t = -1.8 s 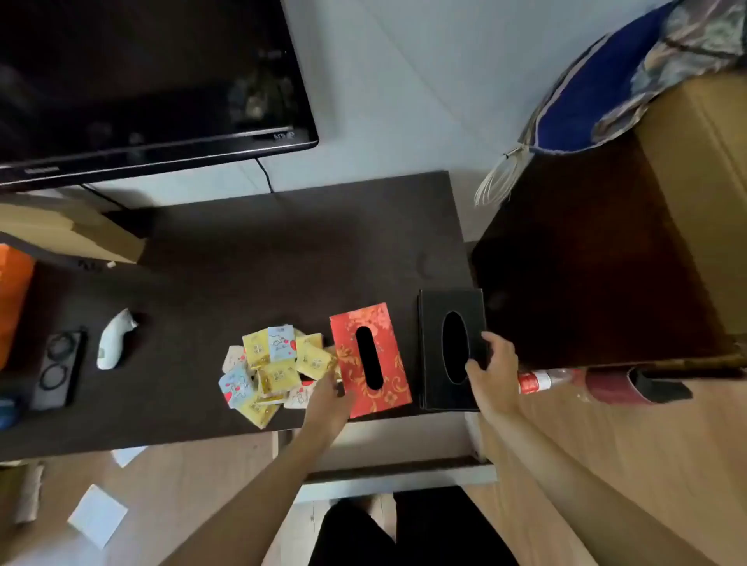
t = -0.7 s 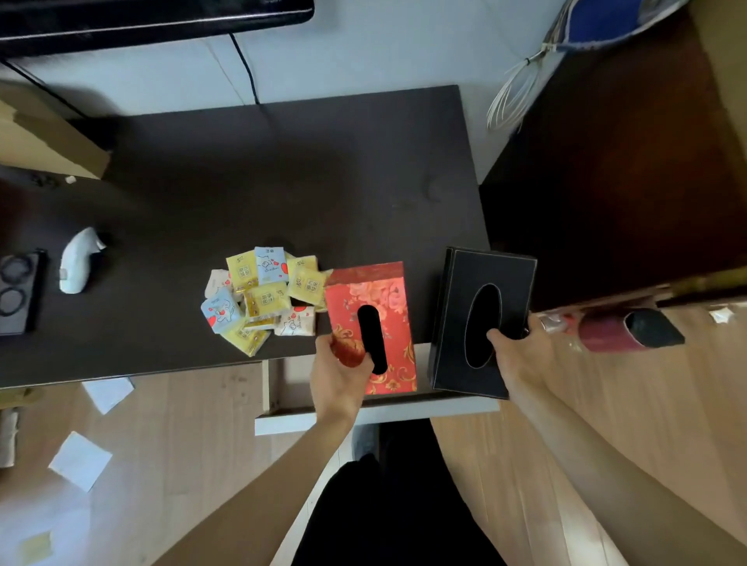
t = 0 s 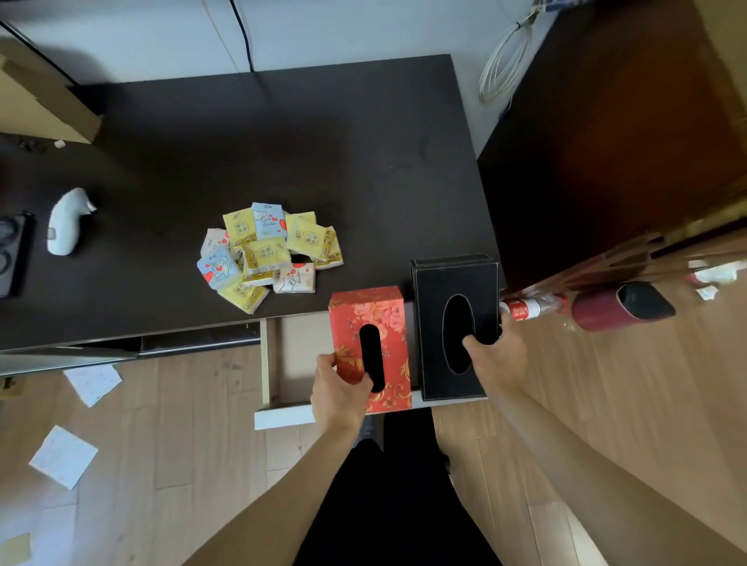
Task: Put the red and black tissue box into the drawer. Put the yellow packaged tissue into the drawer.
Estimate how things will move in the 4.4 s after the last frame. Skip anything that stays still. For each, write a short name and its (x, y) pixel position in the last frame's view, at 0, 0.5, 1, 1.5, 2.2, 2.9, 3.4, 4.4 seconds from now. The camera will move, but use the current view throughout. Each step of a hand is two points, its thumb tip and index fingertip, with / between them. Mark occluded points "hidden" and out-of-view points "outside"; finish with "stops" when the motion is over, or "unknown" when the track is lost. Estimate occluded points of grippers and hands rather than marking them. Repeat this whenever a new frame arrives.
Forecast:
red floral tissue box: (370, 352) (371, 408) (369, 403) (369, 403) (393, 399) stops
black leather tissue box: (458, 330) (452, 385) (434, 382) (433, 380) (457, 379) (440, 378) stops
yellow tissue packet: (266, 254) (266, 254) (266, 254) (266, 254) (266, 254) (266, 254) (270, 254) (307, 365)
yellow tissue packet: (307, 238) (307, 238) (307, 238) (307, 238) (307, 238) (307, 238) (310, 239) (366, 350)
left hand: (371, 375)/(342, 363) (369, 426)/(339, 414) (365, 418)/(341, 410) (365, 407)/(336, 392) (390, 404)/(364, 397) (377, 405)/(369, 403) (260, 272)/(252, 249) (307, 373)/(295, 346)
right hand: (464, 339)/(478, 316) (460, 390)/(469, 371) (441, 389)/(451, 377) (438, 364)/(437, 315) (464, 365)/(455, 317) (437, 338)/(433, 318) (312, 253)/(318, 222) (349, 359)/(365, 333)

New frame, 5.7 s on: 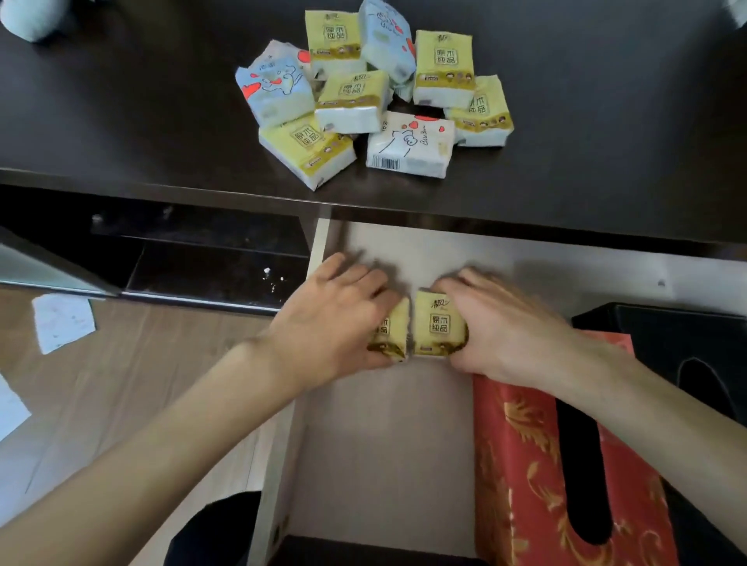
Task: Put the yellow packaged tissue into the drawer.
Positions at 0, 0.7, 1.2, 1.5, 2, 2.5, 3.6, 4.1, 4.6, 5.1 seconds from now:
yellow tissue packet: (391, 328) (394, 348) (392, 407) stops
yellow tissue packet: (438, 323) (435, 345) (448, 407) stops
yellow tissue packet: (481, 112) (481, 112) (481, 112) (481, 112) (489, 113) (497, 188) (391, 344) (405, 328) (395, 334) (395, 334)
yellow tissue packet: (444, 68) (444, 68) (444, 68) (444, 68) (580, 112) (585, 191) (438, 342) (441, 331) (449, 340) (449, 340)
yellow tissue packet: (307, 148) (307, 148) (307, 148) (307, 148) (307, 148) (307, 148) (307, 148) (307, 148) (307, 148) (265, 160)
left hand: (394, 361)/(388, 303) (401, 374)/(402, 306) (358, 167)/(362, 133) (382, 115)/(375, 81) (499, 149)/(499, 83) (522, 249)/(511, 169) (387, 423)/(395, 347) (396, 412)/(397, 345) (371, 302)/(367, 266) (273, 196)/(254, 171)
right hand: (451, 354)/(429, 296) (446, 380)/(433, 318) (481, 143)/(464, 135) (439, 98)/(451, 1) (571, 143)/(595, 66) (581, 246)/(599, 180) (428, 437)/(436, 341) (434, 419)/(460, 361) (426, 280)/(426, 256) (320, 47)/(325, 51)

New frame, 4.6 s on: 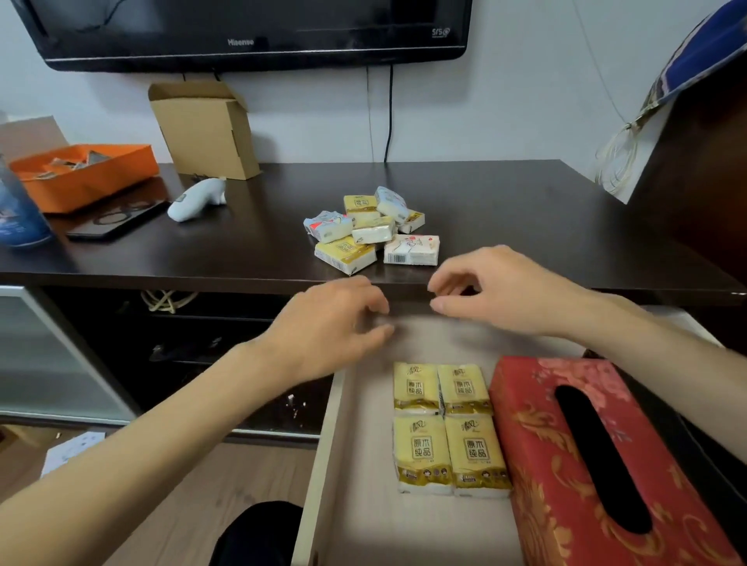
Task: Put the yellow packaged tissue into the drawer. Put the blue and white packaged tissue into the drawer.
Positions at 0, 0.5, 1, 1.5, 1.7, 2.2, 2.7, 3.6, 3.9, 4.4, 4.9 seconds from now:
yellow tissue packet: (345, 254) (318, 258) (323, 259) (331, 294) (370, 389) (427, 522) (424, 534) stops
yellow tissue packet: (373, 228) (373, 228) (367, 231) (407, 263) (457, 368) (492, 521) (487, 542) stops
white cartoon tissue packet: (412, 250) (412, 250) (412, 250) (412, 250) (412, 250) (412, 250) (412, 250) (412, 250) (412, 250) (430, 237) (464, 228)
left hand: (394, 328)/(389, 309) (324, 274)/(313, 263) (331, 279)/(317, 255) (345, 324)/(341, 249) (384, 430)/(392, 338) outside/(447, 500) (424, 545)/(453, 498) (429, 447)/(430, 420) (403, 341)/(409, 332) (377, 257)/(380, 242) (380, 251)/(373, 245)
right hand: (431, 307)/(430, 298) (356, 201)/(358, 204) (364, 248)/(363, 226) (403, 297)/(381, 233) (448, 416)/(432, 337) outside/(490, 504) (471, 521)/(488, 512) (466, 393)/(473, 405) (454, 310)/(439, 313) (440, 252)/(436, 234) (403, 219)/(407, 206)

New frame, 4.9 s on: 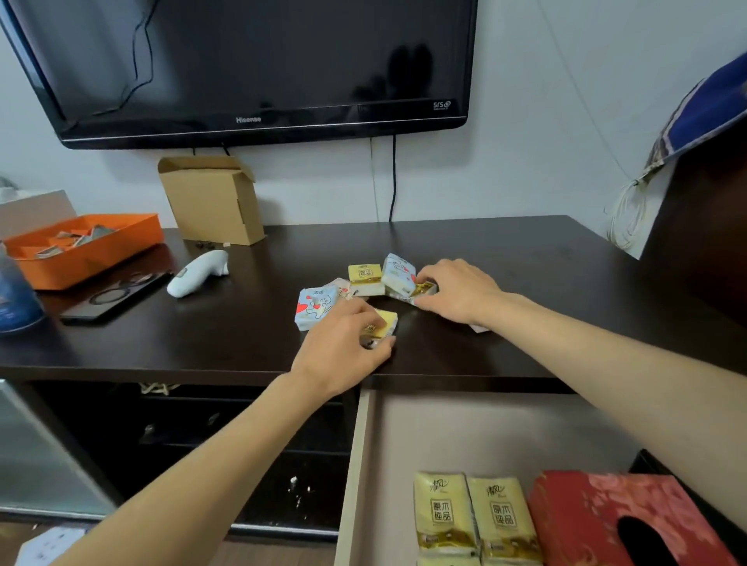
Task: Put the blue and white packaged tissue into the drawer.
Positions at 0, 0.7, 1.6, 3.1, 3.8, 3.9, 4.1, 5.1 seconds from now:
yellow tissue packet: (379, 326) (397, 340) (418, 407) (438, 505) stops
yellow tissue packet: (423, 288) (454, 311) (486, 402) (501, 504) stops
blue cartoon tissue packet: (316, 306) (316, 306) (316, 306) (316, 306) (324, 329) (325, 333) (326, 337) outside
blue cartoon tissue packet: (399, 274) (399, 274) (399, 274) (399, 274) (399, 300) (400, 307) (416, 336) outside
left hand: (391, 335)/(384, 326) (411, 349)/(398, 334) (428, 452)/(425, 388) (416, 410)/(415, 384) (356, 351)/(328, 314) (356, 350)/(333, 323) (345, 356)/(337, 328) outside
right hand: (414, 295)/(417, 279) (446, 323)/(466, 303) (489, 443)/(490, 398) (477, 378)/(467, 372) (399, 320)/(416, 286) (402, 330)/(415, 290) (424, 365)/(419, 317) outside

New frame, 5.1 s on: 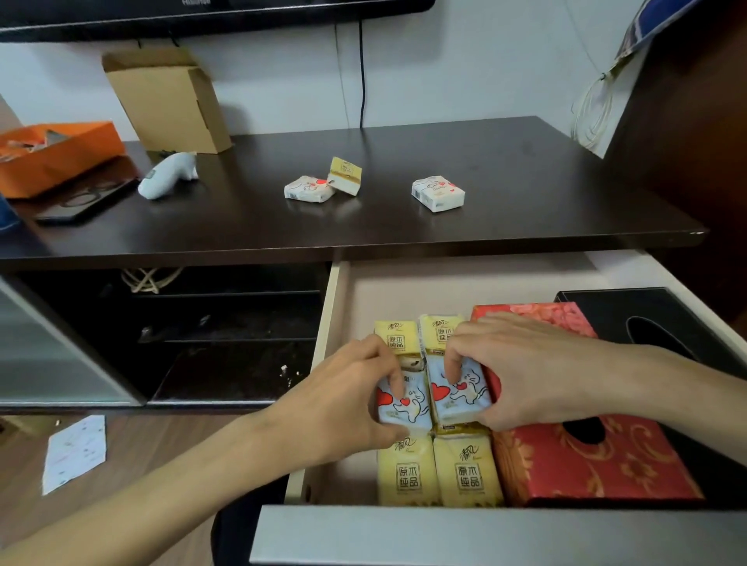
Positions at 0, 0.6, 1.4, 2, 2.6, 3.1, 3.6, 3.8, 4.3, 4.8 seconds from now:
white cartoon tissue packet: (308, 189) (308, 189) (323, 192) (334, 210) (356, 219) (365, 221) (364, 220) (368, 218) (375, 227) (394, 326)
white cartoon tissue packet: (438, 193) (438, 193) (433, 189) (421, 199) (413, 210) (417, 208) (413, 211) (414, 211) (415, 211) (455, 297)
left hand: (409, 433)/(403, 392) (407, 436)/(412, 388) (331, 209)/(327, 185) (335, 210)/(327, 212) (362, 234)/(356, 219) (372, 232)/(353, 217) (361, 237)/(363, 220) (371, 236)/(368, 218) (375, 251)/(370, 206) (393, 370)/(404, 292)
right hand: (470, 414)/(447, 378) (463, 420)/(441, 385) (430, 203)/(432, 190) (406, 218)/(421, 197) (414, 230)/(411, 183) (423, 230)/(414, 187) (413, 230)/(412, 190) (419, 230)/(413, 189) (422, 231)/(416, 190) (461, 332)/(458, 286)

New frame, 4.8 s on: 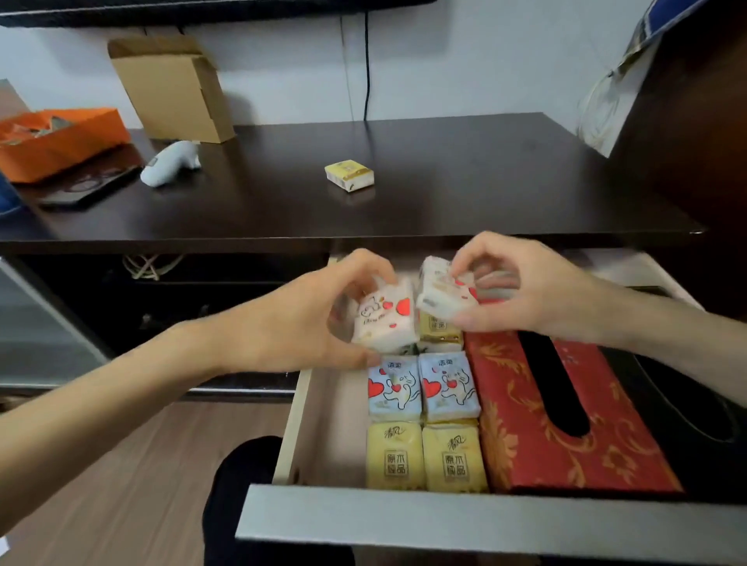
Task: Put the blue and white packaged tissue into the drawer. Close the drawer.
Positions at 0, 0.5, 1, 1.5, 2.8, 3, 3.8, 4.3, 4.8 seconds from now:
yellow tissue packet: (349, 175) (349, 175) (349, 175) (349, 175) (434, 261) (435, 303) (435, 318) (444, 331) (444, 331)
white cartoon tissue packet: (386, 316) (399, 452) (403, 457) (397, 454) stops
white cartoon tissue packet: (447, 289) (462, 446) (455, 455) stops
left hand: (382, 359)/(396, 283) (387, 477)/(401, 434) (394, 463)/(410, 432) (354, 222)/(364, 211) (380, 332)/(389, 297) (390, 335)/(387, 303) (395, 334)/(388, 300) (420, 391)/(425, 366) (435, 533)/(411, 465)
right hand: (451, 324)/(451, 278) (476, 494)/(448, 425) (458, 456)/(462, 450) (427, 221)/(419, 204) (437, 287)/(449, 254) (440, 332)/(439, 293) (441, 315)/(425, 295) (549, 450)/(511, 390) (654, 523)/(684, 440)

